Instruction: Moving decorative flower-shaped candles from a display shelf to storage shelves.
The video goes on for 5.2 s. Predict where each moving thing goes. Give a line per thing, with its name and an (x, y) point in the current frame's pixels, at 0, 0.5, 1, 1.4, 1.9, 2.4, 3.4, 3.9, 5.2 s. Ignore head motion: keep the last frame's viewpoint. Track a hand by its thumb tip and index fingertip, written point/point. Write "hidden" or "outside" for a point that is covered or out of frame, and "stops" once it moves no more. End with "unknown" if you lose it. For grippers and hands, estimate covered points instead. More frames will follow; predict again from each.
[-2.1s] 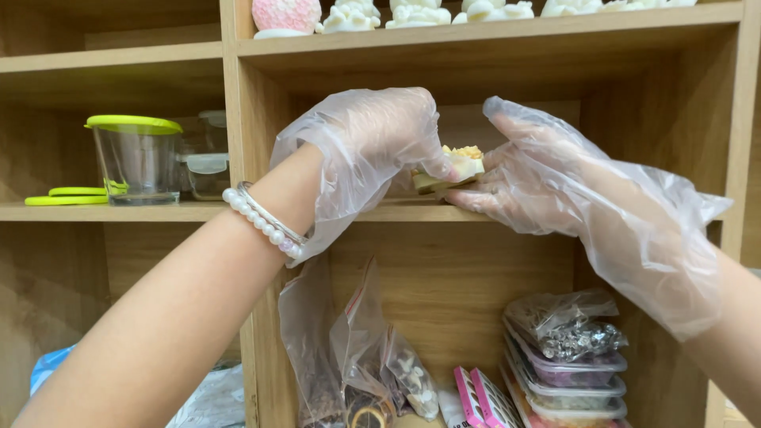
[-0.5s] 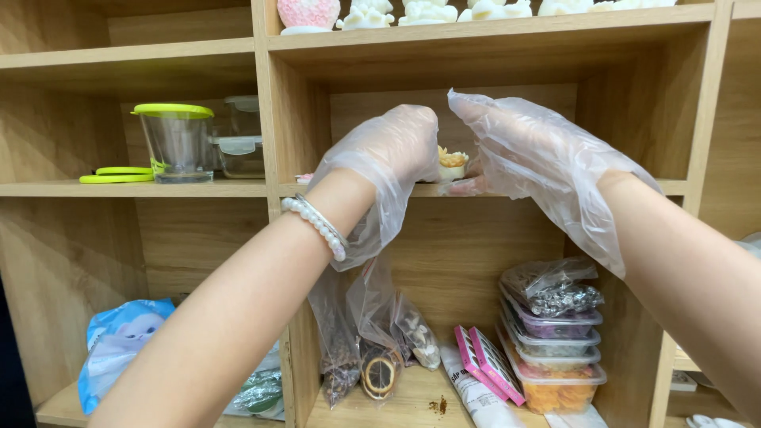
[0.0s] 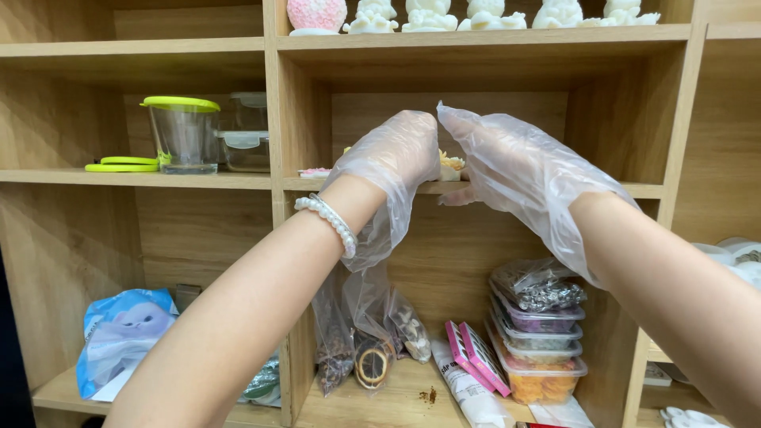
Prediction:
orange and green succulent candle: (449, 166) (424, 177) hidden hidden hidden hidden hidden hidden hidden
left hand: (425, 166)/(421, 153) (373, 391)/(345, 298) outside unknown
right hand: (447, 106)/(449, 131) (456, 377)/(455, 309) outside unknown

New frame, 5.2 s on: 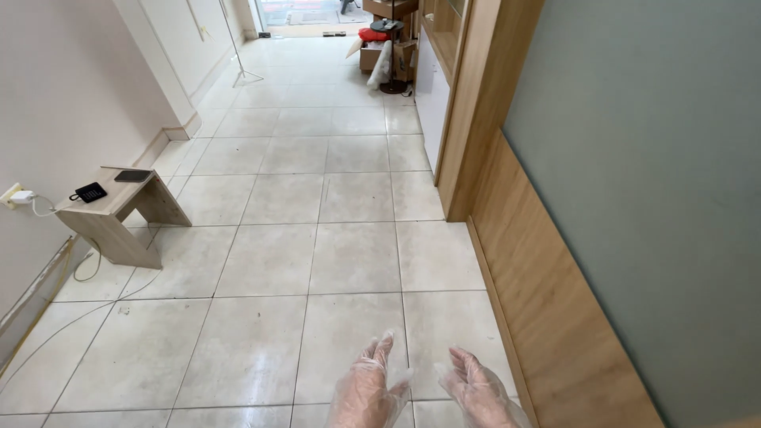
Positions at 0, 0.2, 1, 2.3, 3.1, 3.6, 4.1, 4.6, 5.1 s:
left hand: (404, 388)/(383, 335) (391, 318)/(373, 277) (362, 127)/(353, 110) (373, 21)/(369, 14) outside outside outside (445, 4)/(445, 7) (447, 12)/(446, 16)
right hand: (445, 378)/(455, 350) (426, 294)/(434, 280) (392, 139)/(400, 143) (393, 39)/(395, 39) (411, 15)/(413, 14) (419, 3)/(420, 7) outside/(431, 7) (429, 18)/(427, 25) (430, 26)/(428, 31)

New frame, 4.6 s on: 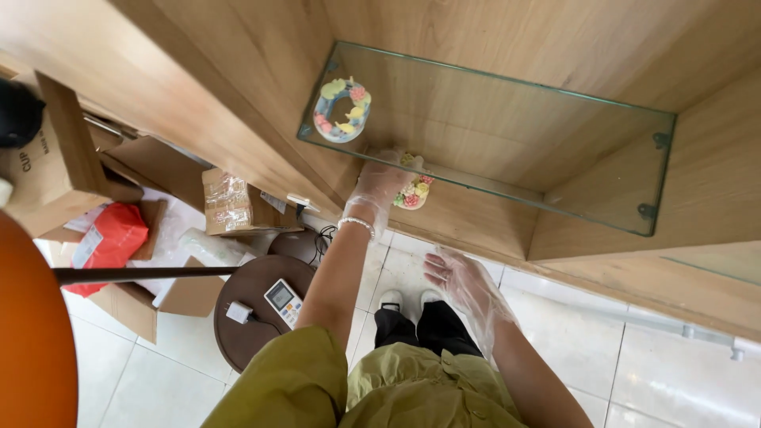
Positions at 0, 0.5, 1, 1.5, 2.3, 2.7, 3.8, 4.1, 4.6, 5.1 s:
yellow, pink and green flower bouquet candle: (413, 187) (426, 188) (445, 217) (452, 245) (510, 297) (602, 414) outside outside outside outside
left hand: (418, 160)/(403, 156) (421, 160)/(416, 162) (448, 195)/(443, 185) (460, 222)/(450, 215) (523, 283)/(516, 257) (662, 406)/(652, 386) outside outside outside outside
right hand: (441, 246)/(434, 250) (442, 241)/(431, 244) (466, 244)/(446, 243) (477, 254)/(452, 243) (533, 308)/(513, 283) outside/(608, 399) outside outside outside outside

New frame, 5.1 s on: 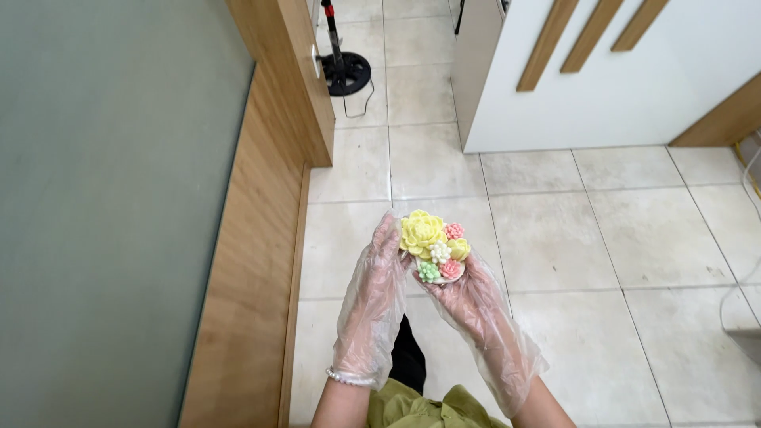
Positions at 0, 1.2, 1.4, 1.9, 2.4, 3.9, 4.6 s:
yellow, pink and green flower bouquet candle: (434, 247) outside outside outside outside outside outside
left hand: (395, 232)/(396, 213) outside outside outside outside outside outside
right hand: (468, 243)/(440, 229) outside outside outside outside outside outside

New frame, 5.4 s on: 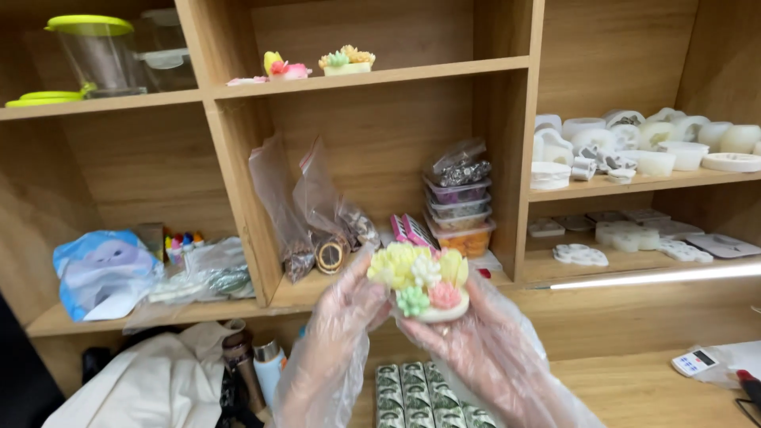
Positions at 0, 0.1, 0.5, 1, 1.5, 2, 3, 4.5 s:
yellow, pink and green flower bouquet candle: (420, 282) (416, 232) (405, 100) (411, 24) (418, 28) (426, 32) (428, 41) (406, 58)
left hand: (378, 289)/(374, 252) (374, 241)/(372, 211) (358, 99)/(366, 90) (378, 50)/(371, 3) (395, 54)/outside (425, 54)/(423, 39) (429, 48)/(375, 24) (433, 101)/(417, 62)
right hand: (474, 270)/(434, 256) (468, 227)/(431, 215) (432, 106)/(400, 102) (409, 35)/(401, 29) (442, 19)/(435, 28) (460, 12)/(423, 27) (470, 18)/(433, 67) (447, 48)/(435, 72)

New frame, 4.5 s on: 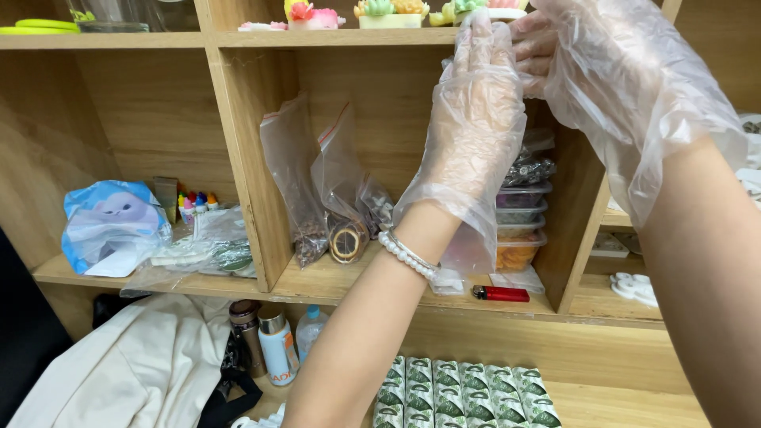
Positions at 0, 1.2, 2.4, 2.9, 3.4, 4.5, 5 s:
left hand: (506, 80)/(495, 19) (450, 353)/(446, 315) unknown
right hand: (545, 0)/(516, 36) (556, 291)/(507, 302) unknown

